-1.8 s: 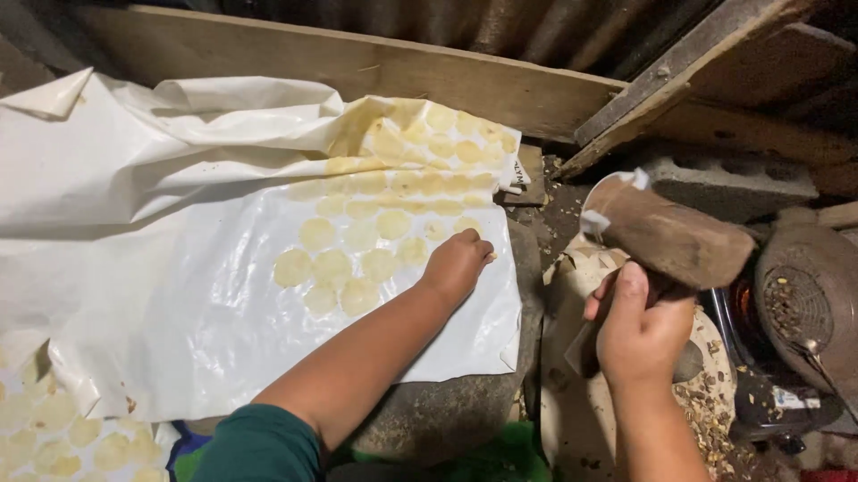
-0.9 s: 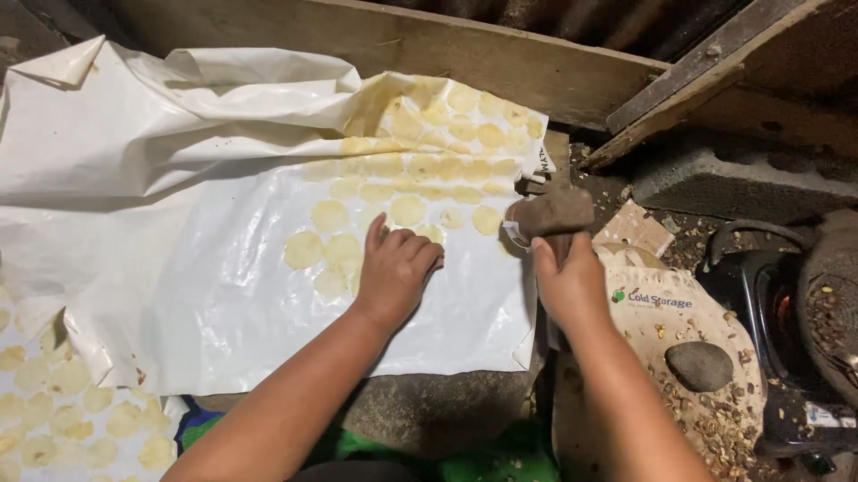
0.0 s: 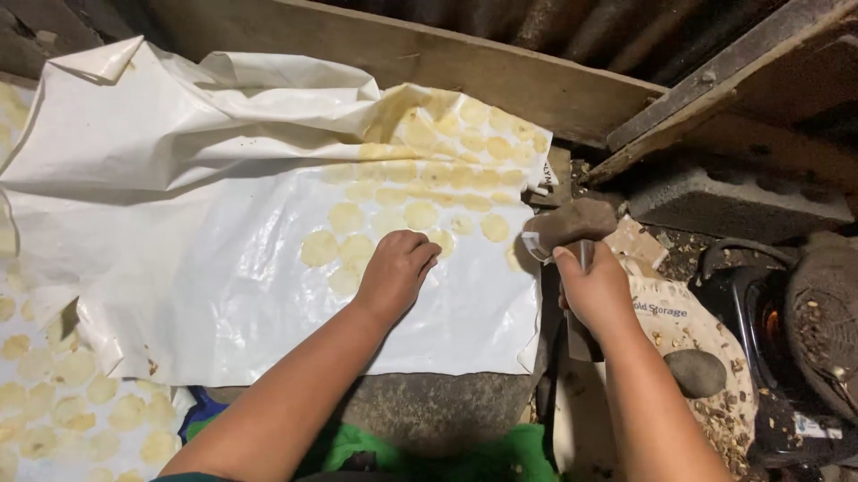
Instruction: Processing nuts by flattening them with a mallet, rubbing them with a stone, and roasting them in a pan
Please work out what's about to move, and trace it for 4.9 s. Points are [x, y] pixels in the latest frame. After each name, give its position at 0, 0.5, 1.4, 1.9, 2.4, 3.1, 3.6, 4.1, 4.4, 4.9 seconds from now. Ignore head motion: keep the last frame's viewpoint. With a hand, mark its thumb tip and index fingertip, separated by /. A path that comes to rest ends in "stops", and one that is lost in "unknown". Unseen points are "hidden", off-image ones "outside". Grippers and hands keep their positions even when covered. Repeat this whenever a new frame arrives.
mallet: [574, 241] [609, 229] [510, 252] [556, 252] [511, 252] [484, 268] [544, 294] [479, 276] [487, 268] [548, 276]
left hand: [437, 255]/[437, 247] [487, 251]/[495, 235] [441, 260]/[440, 255] [471, 250]/[473, 231] [411, 251]/[406, 244] [402, 250]/[403, 242] [454, 275]/[462, 265] [386, 257]/[384, 244] [377, 258]/[379, 249] [421, 289]/[428, 252]
right hand: [550, 249]/[569, 263] [581, 245]/[596, 249] [495, 266]/[523, 265] [515, 267]/[537, 277] [494, 267]/[522, 270] [471, 283]/[504, 278] [520, 316]/[547, 320] [465, 293]/[497, 286] [470, 287]/[507, 278] [498, 300]/[514, 287]

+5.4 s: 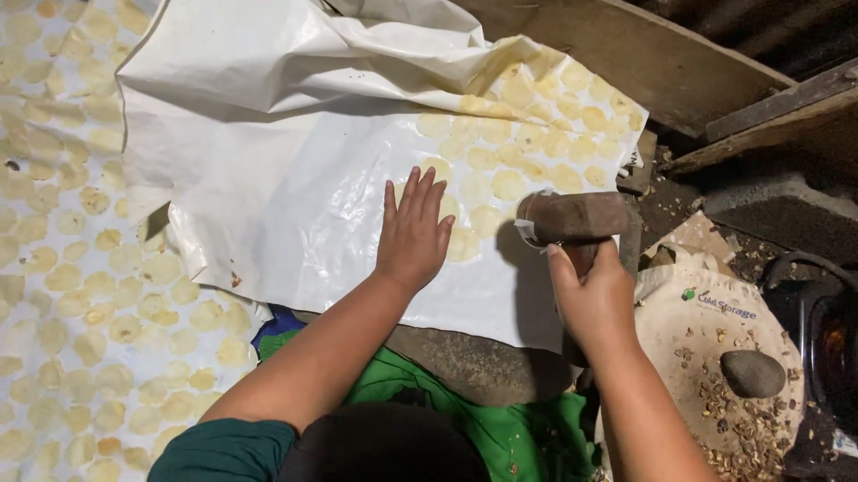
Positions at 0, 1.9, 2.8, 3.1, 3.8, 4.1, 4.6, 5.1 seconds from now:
mallet: [575, 233] [512, 280] stops
rounded grey stone: [752, 372] [752, 372] [752, 372] [752, 372] [745, 428] [711, 421] [709, 420] [715, 401]
left hand: [451, 220]/[441, 188] [511, 339]/[523, 295] [674, 361]/[679, 373] [672, 354]/[672, 351] [714, 398]/[719, 392] [712, 392]/[719, 386] [717, 402]/[713, 390] [695, 383]/[709, 376]
right hand: [539, 253]/[572, 258] [835, 334]/[834, 336] [720, 376]/[715, 371] [732, 421]/[728, 413] [752, 447]/[758, 416] [720, 446]/[728, 410] [721, 438]/[731, 412] [726, 409]/[737, 394]

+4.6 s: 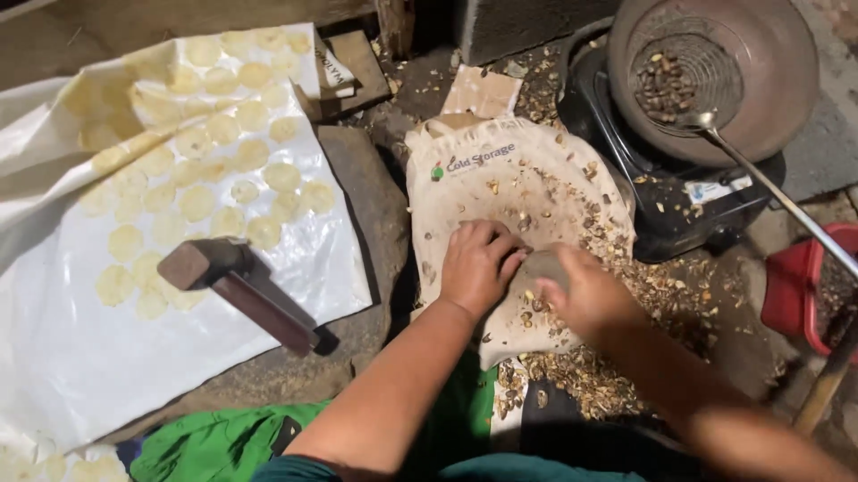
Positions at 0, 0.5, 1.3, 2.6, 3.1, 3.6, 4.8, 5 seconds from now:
rounded grey stone: [544, 272] [551, 246] [532, 241] [517, 245] [503, 232] [510, 252] [519, 242] [501, 250]
left hand: [524, 256]/[518, 246] [493, 254]/[501, 237] [487, 257]/[488, 243] [494, 252]/[486, 242] [469, 258]/[463, 252] [467, 263]/[468, 248] [489, 270]/[480, 259] [487, 274]/[469, 254]
right hand: [541, 289]/[549, 253] [541, 255]/[555, 229] [528, 253]/[535, 221] [516, 268]/[513, 237] [498, 250]/[504, 213] [508, 269]/[504, 234] [511, 254]/[520, 224] [493, 261]/[506, 239]

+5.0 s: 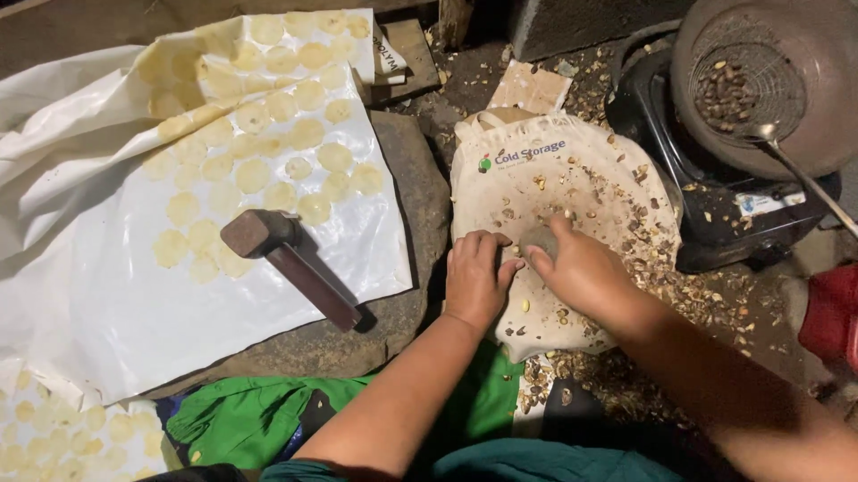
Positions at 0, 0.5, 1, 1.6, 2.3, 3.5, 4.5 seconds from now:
mallet: [287, 262] [287, 262] [287, 262] [287, 262] [287, 262] [324, 262] [277, 267]
rounded grey stone: [539, 244] [563, 200] [570, 207] stops
left hand: [523, 265]/[507, 244] [513, 265]/[503, 255] [520, 290]/[519, 284] [564, 299]/[567, 292] [506, 274]/[520, 280] [254, 282]/[263, 273] [261, 335]/[260, 331]
right hand: [533, 252]/[545, 232] [564, 235]/[551, 196] [573, 276]/[568, 260] [598, 260]/[596, 251] [535, 307]/[524, 287] [309, 291]/[348, 268] [269, 300]/[305, 284]

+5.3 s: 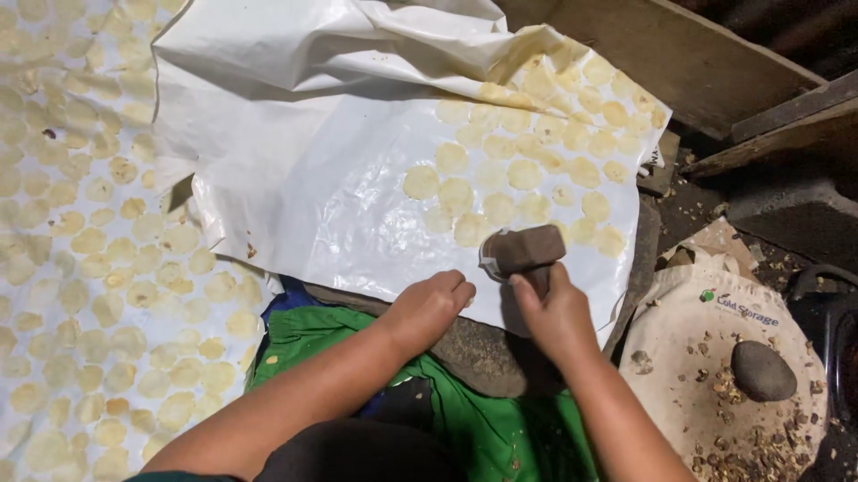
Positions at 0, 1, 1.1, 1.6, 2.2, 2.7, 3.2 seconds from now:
mallet: [526, 260] [507, 286] [519, 273] [485, 285] [479, 266] [472, 277] [495, 190]
left hand: [472, 303]/[464, 296] [432, 268]/[442, 258] [449, 283]/[455, 275] [378, 219]/[383, 208] [415, 267]/[427, 258] [362, 224]/[375, 201] [397, 155]/[404, 159]
right hand: [511, 284]/[540, 289] [498, 310]/[526, 300] [499, 301]/[529, 307] [481, 320]/[512, 294] [467, 298]/[499, 298] [469, 312]/[500, 280] [485, 220]/[503, 233]

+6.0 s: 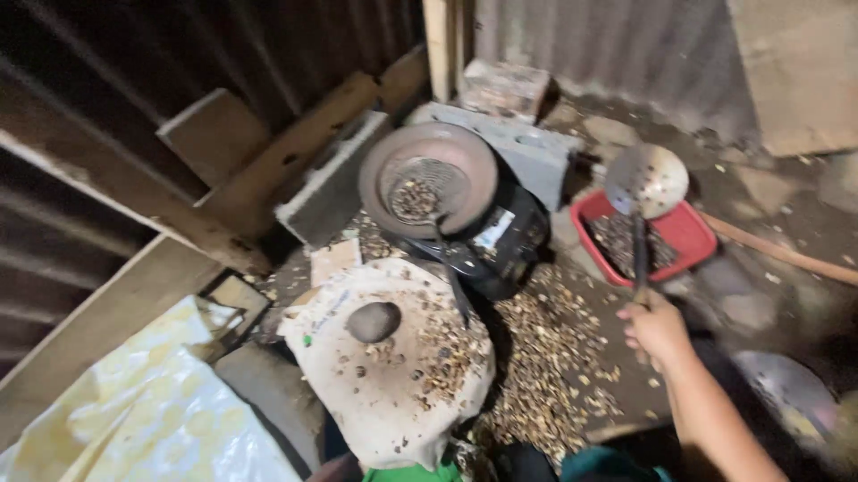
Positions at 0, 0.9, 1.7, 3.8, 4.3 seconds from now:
wire mesh strainer: [428, 194] [395, 168] [417, 199] [425, 194] [425, 194]
perforated metal ladle: [645, 187] [448, 174] [430, 165] [650, 249] [650, 251]
right hand: [627, 313]/[636, 302] [514, 238]/[506, 227] [518, 247]/[510, 217] [696, 293]/[697, 305] [680, 319]/[682, 333]

